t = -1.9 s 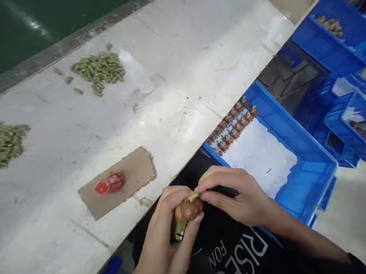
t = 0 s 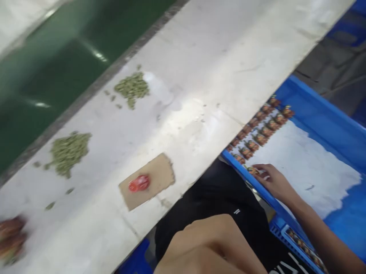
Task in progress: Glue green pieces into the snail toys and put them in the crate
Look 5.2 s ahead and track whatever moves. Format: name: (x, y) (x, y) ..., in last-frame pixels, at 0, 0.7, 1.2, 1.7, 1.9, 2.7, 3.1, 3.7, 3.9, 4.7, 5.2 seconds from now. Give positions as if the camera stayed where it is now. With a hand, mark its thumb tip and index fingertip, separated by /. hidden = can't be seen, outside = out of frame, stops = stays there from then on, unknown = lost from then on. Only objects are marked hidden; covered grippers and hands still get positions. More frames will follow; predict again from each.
brown and green snail toy: (10, 248) (10, 248) (10, 248) (30, 244) outside (118, 237) (127, 237) (135, 232) (127, 241) (122, 245) (127, 243)
small green piece: (70, 191) (70, 191) (70, 191) (49, 223) outside (113, 202) (119, 197) (116, 200) (118, 200) (111, 235) (113, 234)

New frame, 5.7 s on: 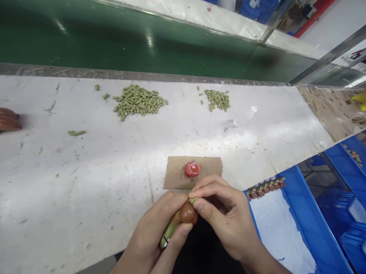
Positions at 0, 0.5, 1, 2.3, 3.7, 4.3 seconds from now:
brown and green snail toy: (181, 219) (176, 213) (176, 213) (174, 213) (187, 207) (188, 207)
small green piece: (193, 200) (185, 193) (185, 193) (179, 189) (191, 191) (193, 190)
small green piece: hidden hidden hidden (196, 206) (193, 168) (196, 170)
left hand: (186, 220)/(201, 203) (174, 209)/(185, 195) (175, 209)/(184, 198) (192, 208)/(186, 205) (185, 202)/(194, 193) (186, 202)/(194, 193)
right hand: (190, 201)/(187, 201) (216, 120)/(213, 114) (210, 112)/(207, 116) (194, 212)/(193, 209) (199, 167)/(191, 174) (203, 170)/(195, 174)

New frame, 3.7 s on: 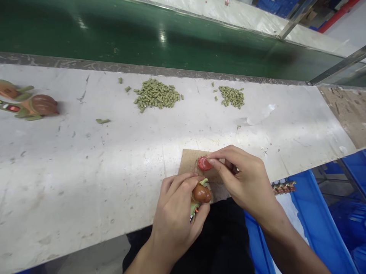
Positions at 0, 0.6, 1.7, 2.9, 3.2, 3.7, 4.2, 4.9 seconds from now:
brown and green snail toy: (200, 196) (201, 196) (188, 197) (190, 201) (188, 193) (184, 190) (193, 195) (193, 195)
small green piece: (204, 182) (205, 181) (193, 185) (192, 177) (192, 175) (189, 174) (199, 180) (200, 181)
small green piece: (208, 160) (210, 162) (211, 184) (203, 186) (203, 180) (196, 178) (204, 183) (204, 183)
clear plastic glue bottle: (261, 114) (261, 114) (261, 114) (261, 114) (261, 114) (264, 118) (242, 172) (242, 174)
left hand: (197, 192)/(207, 184) (198, 192)/(207, 183) (200, 200)/(202, 188) (201, 201)/(205, 194) (194, 193)/(199, 186) (188, 191)/(193, 178) (196, 194)/(202, 180) (194, 192)/(200, 181)
right hand: (213, 160)/(206, 165) (217, 163)/(209, 166) (210, 181)/(211, 183) (206, 190)/(203, 192) (251, 145)/(253, 136) (253, 124)/(258, 124) (242, 181)/(240, 176) (244, 183)/(241, 180)

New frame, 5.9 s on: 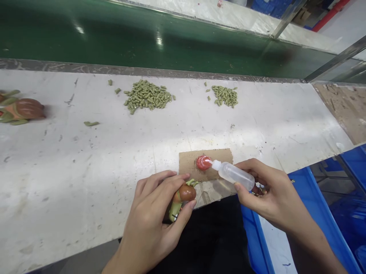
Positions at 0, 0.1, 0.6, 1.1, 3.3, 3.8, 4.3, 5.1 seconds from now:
brown and green snail toy: (183, 198) (183, 198) (179, 201) (174, 204) (261, 212) hidden hidden hidden
brown and green snail toy: (22, 110) (22, 110) (22, 110) (22, 110) (22, 110) (22, 110) (17, 114) (141, 194)
small green piece: (190, 182) (190, 182) (186, 184) (181, 186) hidden hidden hidden hidden
small green piece: (196, 184) (196, 184) (192, 186) (188, 187) hidden hidden hidden hidden
clear plastic glue bottle: (234, 175) (239, 168) (257, 118) (260, 116) stops
left hand: (184, 194)/(189, 182) (184, 194)/(189, 183) (181, 197)/(187, 185) (180, 202)/(183, 194) unknown
right hand: (236, 182)/(232, 178) (238, 177)/(234, 170) (250, 121)/(253, 118) (252, 128)/(259, 128) (253, 204)/(256, 206) unknown

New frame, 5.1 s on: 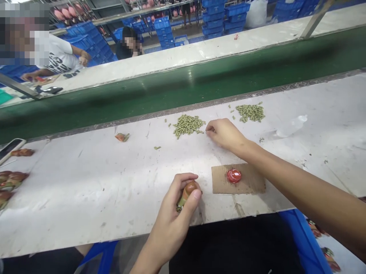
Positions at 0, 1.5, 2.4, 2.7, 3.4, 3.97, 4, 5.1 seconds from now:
brown and green snail toy: (188, 194) (222, 222) (221, 204) (224, 206) (225, 208) (228, 209) (228, 209) (217, 204)
small green piece: (206, 132) (246, 220) (240, 168) (237, 172) (241, 190) (238, 194) (238, 194) (225, 188)
left hand: (196, 185)/(196, 181) (245, 224)/(246, 230) (227, 200)/(231, 194) (230, 202)/(233, 197) (233, 207)/(232, 196) (237, 209)/(236, 200) (237, 210)/(236, 200) (222, 195)/(221, 193)
right hand: (209, 132)/(205, 135) (245, 224)/(244, 218) (246, 169)/(238, 173) (240, 171)/(236, 176) (243, 187)/(240, 186) (241, 193)/(238, 192) (241, 193)/(238, 192) (257, 158)/(248, 151)

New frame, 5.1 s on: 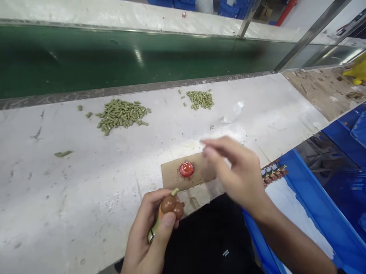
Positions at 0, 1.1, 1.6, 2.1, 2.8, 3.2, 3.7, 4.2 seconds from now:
brown and green snail toy: (168, 212) (149, 219) (179, 211) (175, 222) (175, 206) (173, 206) (177, 207) (180, 209)
small green piece: (175, 192) (145, 192) (176, 188) (175, 199) (174, 188) (171, 190) (176, 192) (181, 195)
small green piece: hidden (199, 157) (203, 196) (196, 212) (189, 168) (190, 184) (190, 193) (189, 196)
left hand: (169, 203)/(171, 199) (179, 200)/(166, 206) (204, 196)/(195, 204) (193, 210)/(187, 212) (181, 202)/(185, 209) (181, 203)/(185, 197) (183, 206)/(188, 196) (186, 210)/(191, 200)
right hand: (205, 149)/(195, 144) (196, 150)/(195, 152) (205, 188)/(205, 192) (195, 205)/(193, 211) (194, 166)/(187, 172) (194, 177)/(191, 181) (192, 186)/(191, 191) (191, 191)/(186, 197)

